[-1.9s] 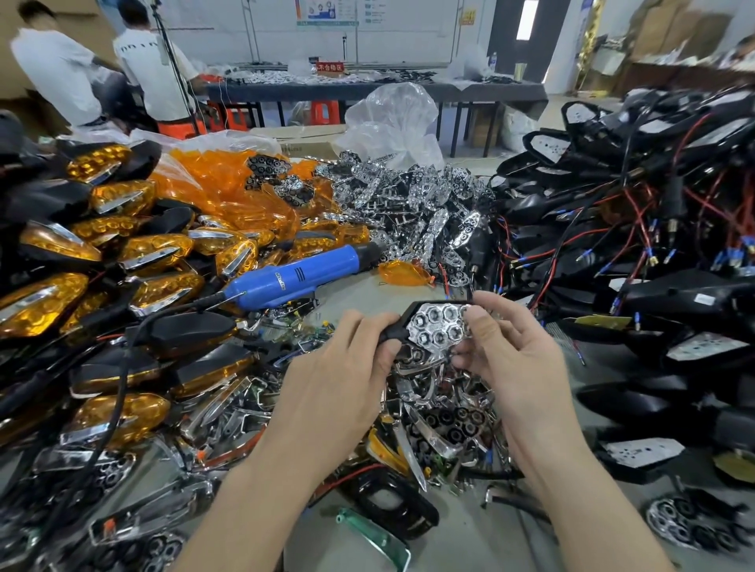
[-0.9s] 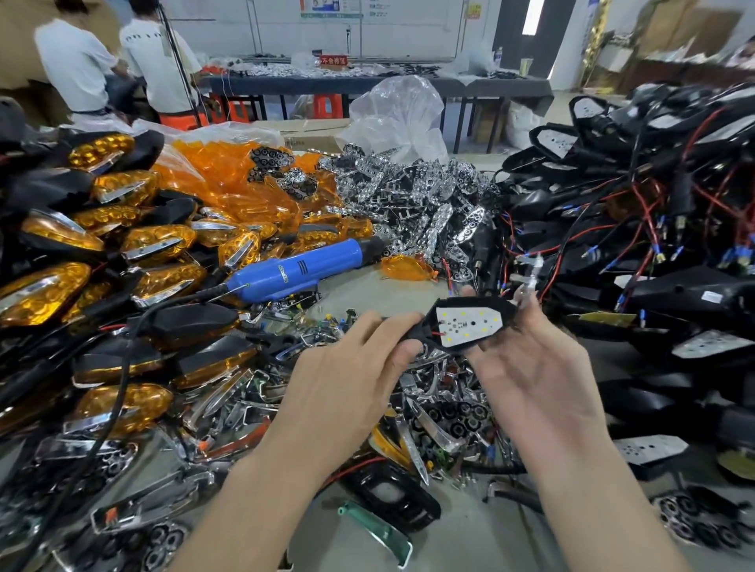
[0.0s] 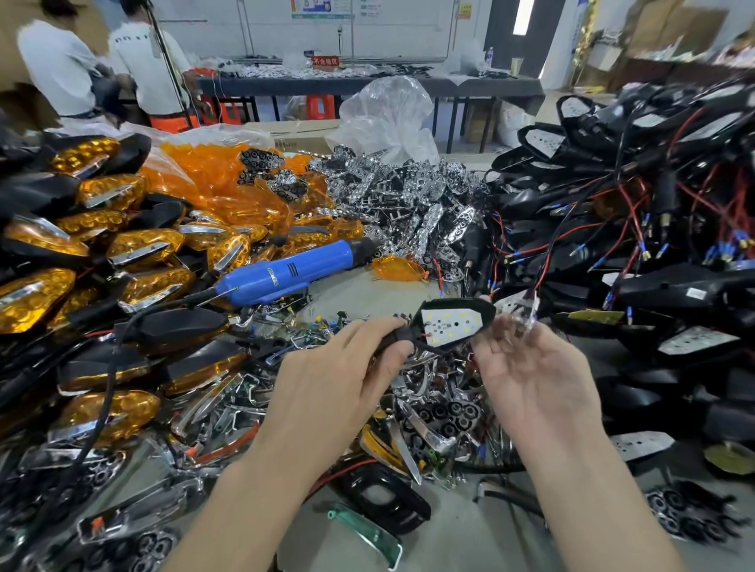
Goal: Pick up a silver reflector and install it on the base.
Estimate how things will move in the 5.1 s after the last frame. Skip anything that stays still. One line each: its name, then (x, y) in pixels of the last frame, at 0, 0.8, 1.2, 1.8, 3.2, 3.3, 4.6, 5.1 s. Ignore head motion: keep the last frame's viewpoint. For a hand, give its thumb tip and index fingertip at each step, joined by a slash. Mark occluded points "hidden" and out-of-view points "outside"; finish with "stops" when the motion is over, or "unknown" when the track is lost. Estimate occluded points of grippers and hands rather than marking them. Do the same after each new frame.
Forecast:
silver reflector: (524, 314) (502, 398) (501, 396) (502, 394) (493, 322) (506, 299) (446, 329) (449, 329)
black lamp base with LED board and stem: (449, 323) (451, 317) (452, 318) (450, 318) (440, 311) (433, 302) (434, 320) (437, 322)
left hand: (408, 339)/(400, 320) (401, 336)/(397, 315) (401, 336)/(397, 314) (400, 338)/(396, 314) (398, 342)/(383, 324) (391, 336)/(376, 320) (402, 350)/(387, 330) (405, 351)/(391, 331)
right hand: (512, 309)/(512, 309) (471, 298)/(444, 302) (467, 304)/(440, 296) (469, 301)/(438, 295) (499, 312)/(491, 293) (521, 292)/(514, 277) (470, 314)/(469, 302) (473, 308)/(479, 291)

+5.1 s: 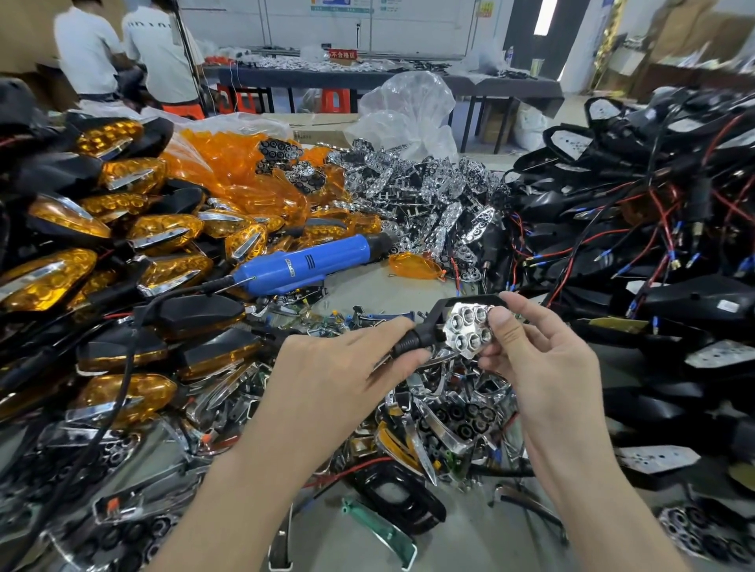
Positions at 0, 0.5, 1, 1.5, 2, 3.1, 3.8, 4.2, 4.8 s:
silver reflector: (468, 329) (468, 329) (449, 332) (445, 328) (446, 332) (450, 327) (443, 334) stops
black lamp base with LED board and stem: (458, 321) (456, 323) (441, 324) (435, 323) (436, 324) (439, 311) (434, 318) stops
left hand: (426, 349)/(410, 327) (424, 348)/(409, 332) (454, 350)/(419, 304) (438, 346)/(412, 304) (438, 340)/(427, 294) (429, 340)/(423, 287) (420, 344)/(420, 295) (428, 348)/(421, 292) (420, 338)/(422, 297)
right hand: (494, 308)/(500, 292) (497, 304)/(490, 300) (487, 307)/(484, 302) (482, 312)/(472, 301) (479, 310)/(476, 301) (446, 320)/(455, 307) (436, 329)/(447, 323) (444, 323)/(452, 321) (438, 325)/(447, 318)

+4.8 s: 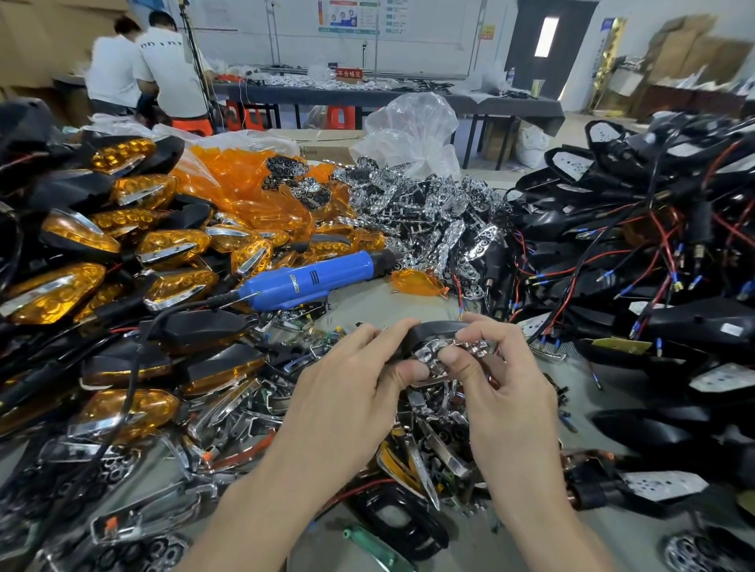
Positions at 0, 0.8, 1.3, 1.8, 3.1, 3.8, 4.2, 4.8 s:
silver reflector: (449, 354) (449, 355) (444, 337) (449, 339) (446, 348) (449, 342) (447, 347) (451, 342)
black lamp base with LED board and stem: (441, 339) (440, 344) (439, 323) (438, 332) (435, 339) (439, 335) stops
left hand: (425, 358)/(428, 317) (422, 357)/(425, 323) (421, 346)/(414, 312) (435, 358)/(425, 316) (421, 360)/(425, 327) (427, 349)/(442, 319) (416, 353)/(439, 319) (423, 346)/(449, 318)
right hand: (444, 345)/(453, 338) (446, 344)/(457, 328) (465, 338)/(485, 319) (476, 335)/(481, 327) (454, 342)/(449, 324) (467, 330)/(471, 284) (445, 341)/(457, 306) (442, 334)/(446, 305)

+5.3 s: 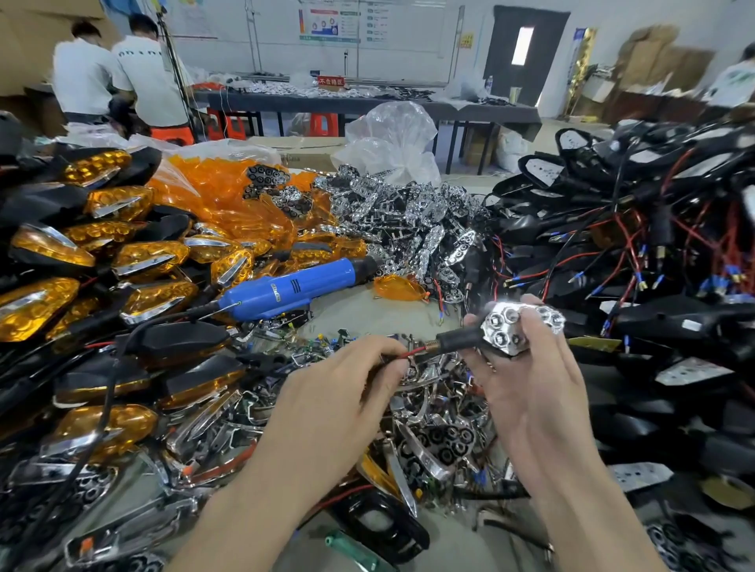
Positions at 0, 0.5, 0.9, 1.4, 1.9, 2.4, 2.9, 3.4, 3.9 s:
silver reflector: (519, 326) (506, 329) (500, 328) (500, 327) (498, 330) (476, 338) (446, 354) (440, 358) (477, 342)
black lamp base with LED board and stem: (511, 328) (498, 331) (493, 329) (494, 328) (491, 331) (471, 339) (443, 355) (436, 360) (470, 345)
left hand: (408, 360)/(410, 350) (403, 365)/(404, 365) (395, 366)/(395, 369) (395, 366)/(391, 370) (398, 365)/(393, 368) (416, 351)/(420, 326) (420, 356)/(438, 353) (423, 360)/(444, 346) (381, 368)/(399, 364)
right hand: (522, 310)/(501, 303) (499, 311)/(488, 304) (463, 327)/(479, 300) (463, 328)/(476, 300) (463, 327)/(466, 311) (439, 339)/(442, 316) (462, 322)/(423, 326) (449, 328)/(411, 331) (495, 316)/(469, 312)

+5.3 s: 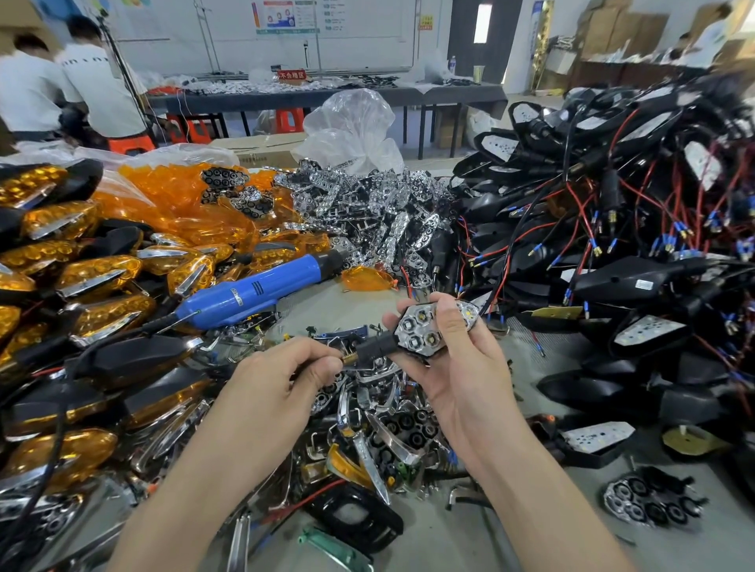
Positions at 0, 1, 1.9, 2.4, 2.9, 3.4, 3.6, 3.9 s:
silver reflector: (433, 326) (390, 348) (440, 321) (444, 323) stops
black lamp base with LED board and stem: (427, 329) (387, 352) (433, 325) (437, 326) stops
left hand: (333, 361)/(346, 352) (367, 347)/(369, 364) (346, 361)/(348, 361) (347, 363)/(351, 358) stops
right hand: (442, 299)/(418, 298) (394, 317)/(363, 327) (464, 291)/(431, 290) (462, 294)/(436, 290) (457, 291)/(436, 295) (460, 291)/(441, 292) stops

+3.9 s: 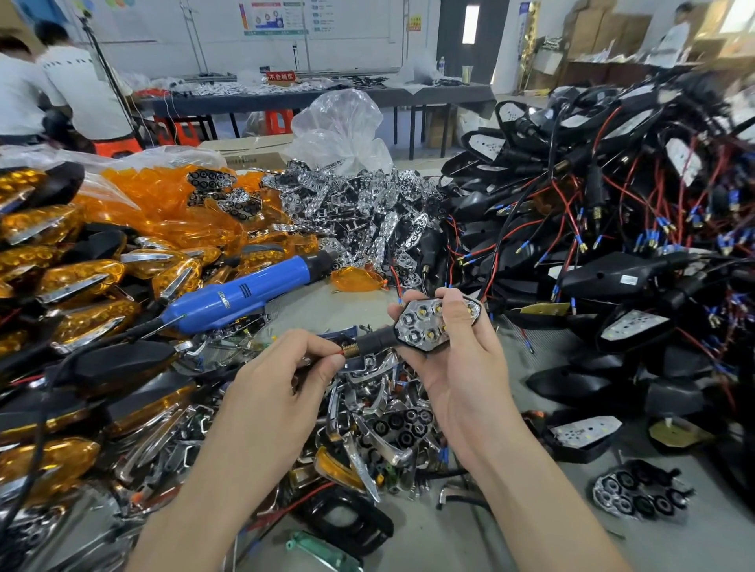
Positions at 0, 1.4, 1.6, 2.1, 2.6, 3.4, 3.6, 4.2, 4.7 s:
silver reflector: (434, 322) (416, 327) (413, 327) (417, 327) (455, 317) (450, 319) (448, 320) (450, 322) (445, 316)
black lamp base with LED board and stem: (428, 326) (415, 330) (412, 330) (416, 331) (451, 320) (446, 323) (444, 324) (447, 326) (440, 320)
left hand: (339, 362)/(340, 361) (397, 309)/(419, 300) (393, 309)/(412, 290) (402, 309)/(423, 307) (370, 374)/(380, 353) (370, 387)/(373, 383) (365, 386)/(369, 375) (368, 386)/(370, 387) (364, 380)/(367, 376)
right hand: (449, 289)/(433, 292) (425, 297)/(404, 303) (426, 298)/(400, 306) (428, 292)/(408, 303) (497, 275)/(455, 285) (434, 304)/(450, 285) (432, 305)/(448, 286) (434, 305)/(450, 287) (436, 293)/(444, 279)

